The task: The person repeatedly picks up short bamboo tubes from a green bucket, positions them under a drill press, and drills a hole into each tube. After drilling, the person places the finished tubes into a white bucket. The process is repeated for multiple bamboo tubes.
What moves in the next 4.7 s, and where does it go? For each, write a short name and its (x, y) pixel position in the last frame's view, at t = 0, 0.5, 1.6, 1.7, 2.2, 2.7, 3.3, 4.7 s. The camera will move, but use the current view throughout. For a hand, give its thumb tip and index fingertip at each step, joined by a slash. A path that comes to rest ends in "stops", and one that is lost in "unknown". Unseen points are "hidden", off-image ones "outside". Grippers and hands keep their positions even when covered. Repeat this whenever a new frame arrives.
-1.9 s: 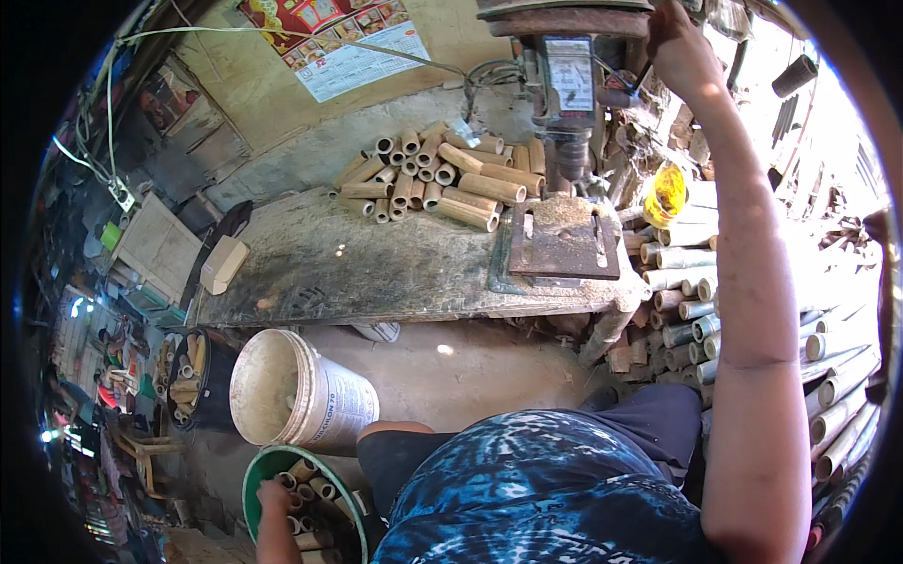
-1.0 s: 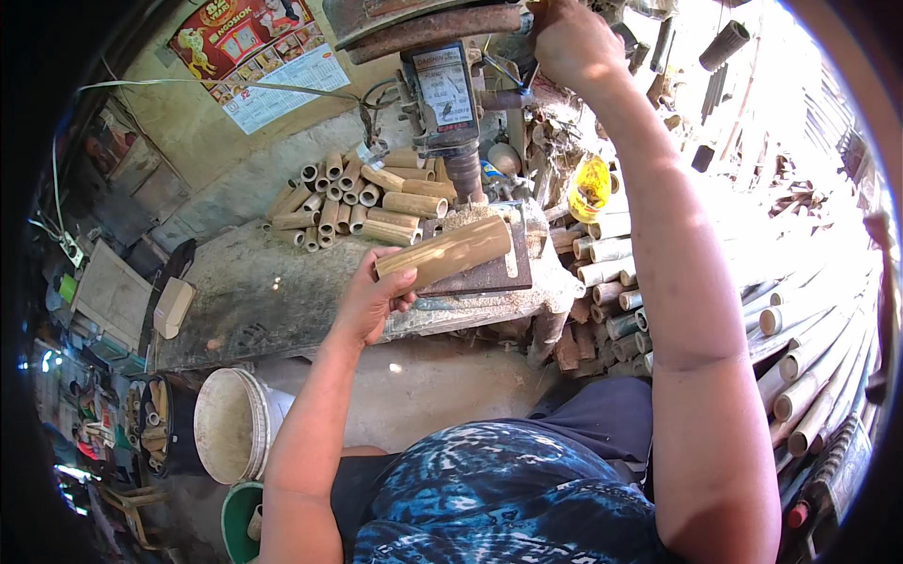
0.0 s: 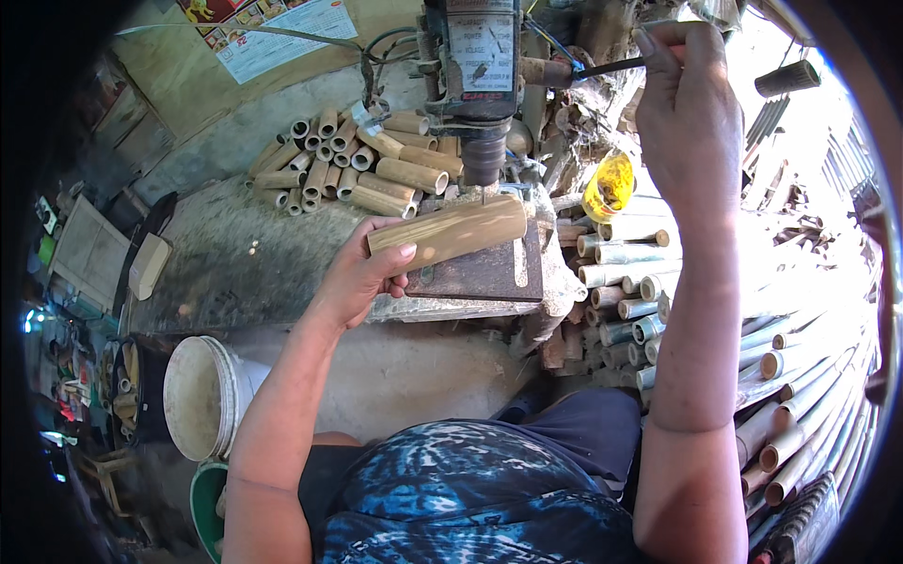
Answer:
drill press feed lever: (624, 65) (625, 68) (592, 149) (584, 146) (631, 73) (623, 53) (598, 136) hidden
short bamboo tube: (447, 234) (447, 234) (445, 232) (446, 232) (464, 225) (513, 214) (510, 215) (184, 395)
left hand: (412, 247)/(405, 227) (413, 246)/(406, 230) (409, 246)/(402, 229) (410, 247)/(402, 228) (442, 255)/(418, 224) (493, 245)/(459, 209) (487, 245)/(459, 210) (168, 445)/(175, 445)
right hand: (643, 37)/(655, 33) (645, 46)/(658, 49) (583, 188)/(602, 185) (570, 185)/(594, 182) (664, 73)/(662, 55) (654, 21)/(653, 9) (610, 186)/(616, 181) unknown

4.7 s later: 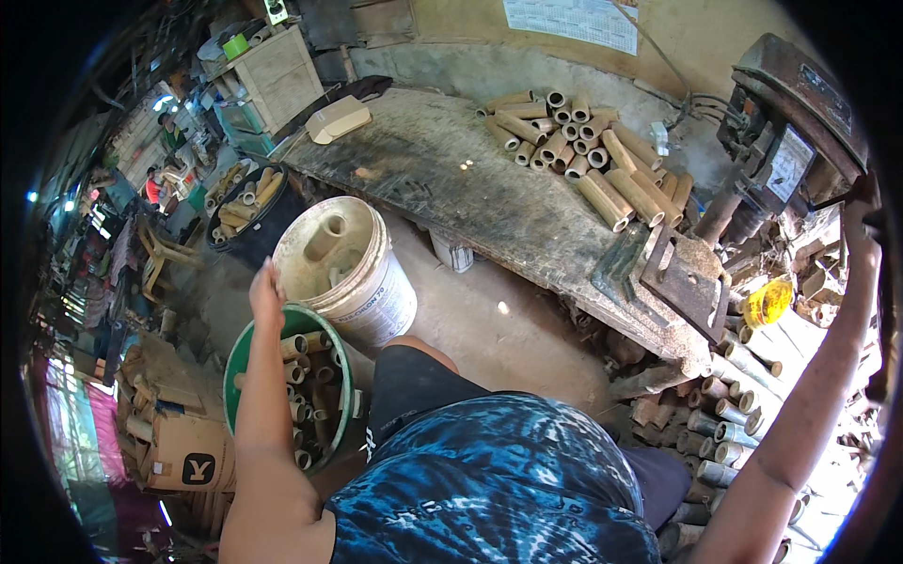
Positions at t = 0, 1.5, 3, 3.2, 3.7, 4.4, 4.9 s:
drill press feed lever: hidden (814, 195) (833, 231) (826, 249) (806, 266) (791, 264) (777, 245)
left hand: (274, 266)/(280, 271) (278, 421)/(269, 407) (645, 257)/(643, 231) (642, 260)/(645, 232) (644, 257)/(646, 233) stops

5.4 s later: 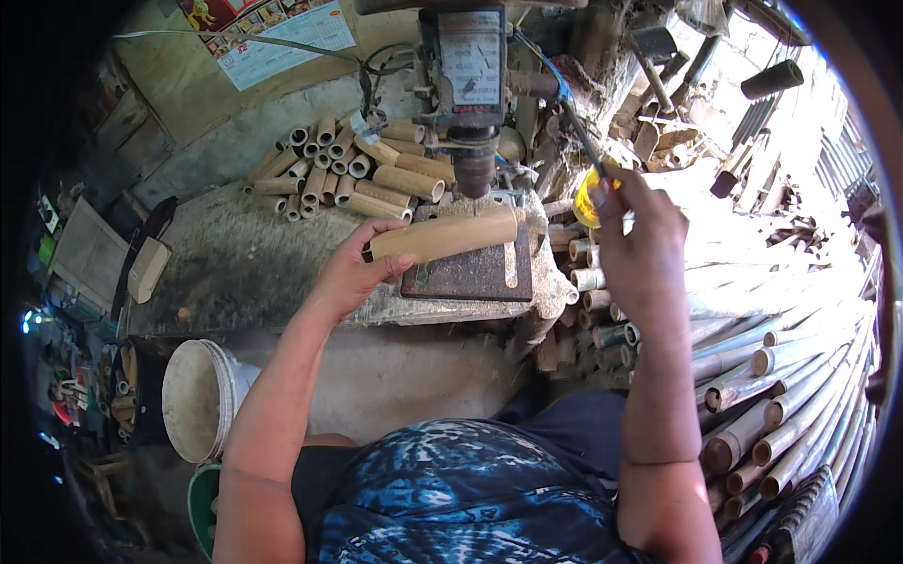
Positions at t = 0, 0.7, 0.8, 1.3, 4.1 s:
drill press feed lever: (587, 144) (600, 114) (594, 129) (584, 142) hidden
short bamboo tube: (443, 237) (505, 223) (504, 224) (504, 225) hidden
left hand: (411, 258)/(404, 228) (477, 245)/(460, 217) (477, 246)/(459, 217) (479, 248)/(461, 218) (240, 493)/(236, 485)
right hand: (601, 191)/(605, 176) (624, 136)/(621, 126) (613, 159)/(612, 144) (596, 191)/(598, 153) unknown

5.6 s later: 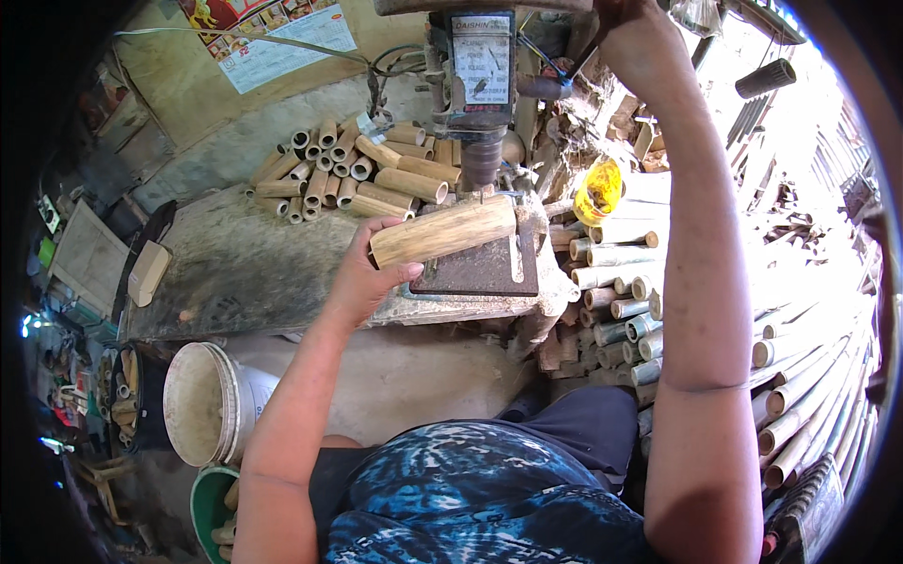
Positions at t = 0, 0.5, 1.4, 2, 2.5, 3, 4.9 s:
drill press feed lever: (587, 54) (607, 83) (583, 150) (602, 120) (595, 53) (604, 103) hidden
short bamboo tube: (443, 234) (449, 213) (459, 213) (454, 223) (525, 206) (519, 206) (139, 494)
left hand: (420, 271)/(398, 223) (424, 270)/(407, 223) (424, 269)/(406, 224) (424, 265)/(409, 220) (486, 254)/(468, 205) (487, 253)/(470, 204) (166, 467)/(163, 463)
right hand: (604, 9)/(619, 3) (634, 70)/(644, 71) (585, 191)/(596, 185) (639, 157)/(638, 154) (642, 31)/(645, 22) (635, 116)/(636, 112) unknown

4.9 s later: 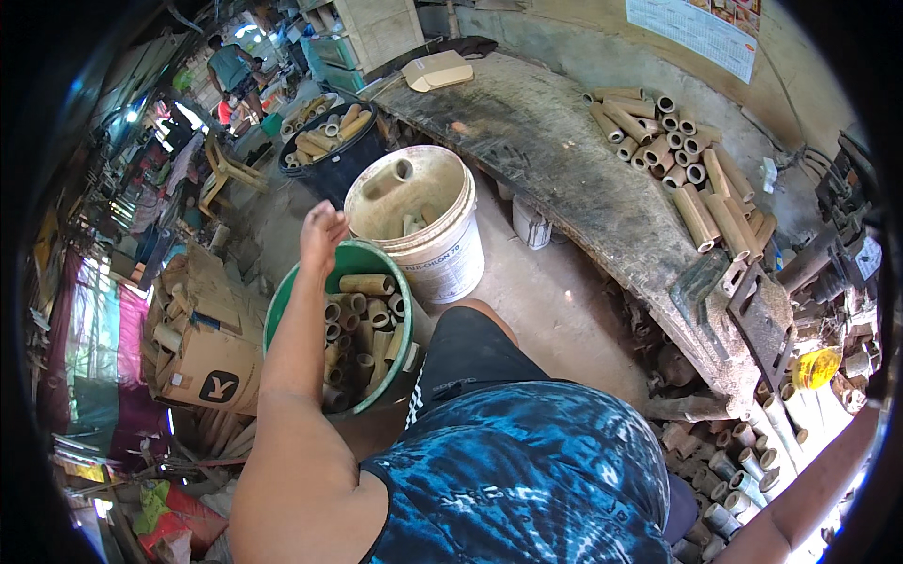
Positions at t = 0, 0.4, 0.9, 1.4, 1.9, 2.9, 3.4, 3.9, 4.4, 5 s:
drill press feed lever: hidden hidden hidden hidden hidden hidden (878, 335) (844, 323) hidden hidden
short bamboo tube: hidden hidden (331, 257) (687, 265) (751, 296) (757, 294) (757, 295) (755, 294) (768, 306) (784, 329)
left hand: (333, 209)/(330, 204) (382, 296)/(384, 281) (324, 243)/(309, 234) (648, 243)/(649, 207) (734, 279)/(731, 250) (743, 291)/(738, 258) (742, 289)/(739, 258) (740, 288)/(736, 257) (753, 303)/(751, 270) (772, 326)/(768, 292)

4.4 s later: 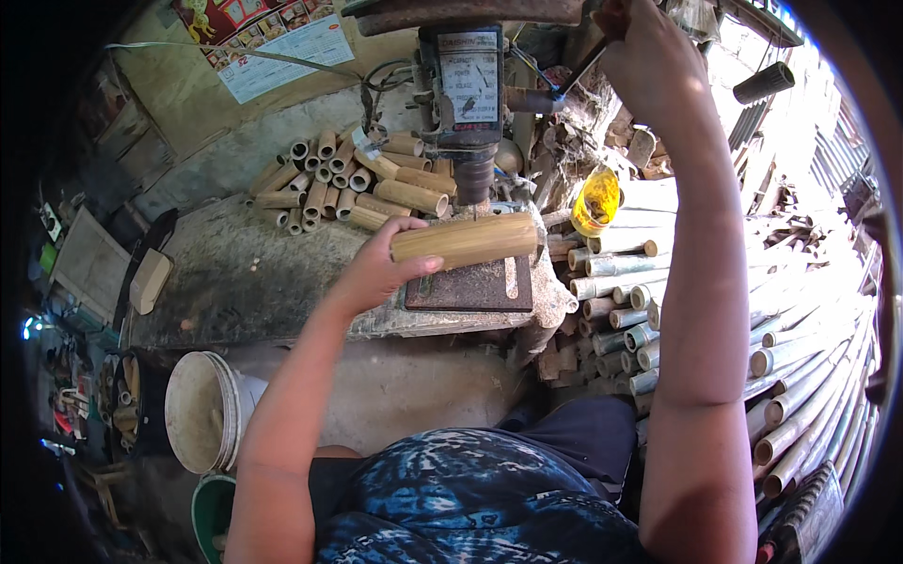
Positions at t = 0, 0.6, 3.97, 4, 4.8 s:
short bamboo tube: (464, 241) (505, 234) hidden hidden hidden
short bamboo tube: hidden hidden (308, 560) (308, 560) (293, 382)
left hand: (439, 262)/(424, 231) (482, 253)/(463, 224) outside outside (242, 411)/(249, 369)
right hand: (615, 25)/(620, 2) (635, 50)/(635, 20) (602, 312)/(604, 288) (603, 308)/(605, 283) (595, 10)/(606, 9)

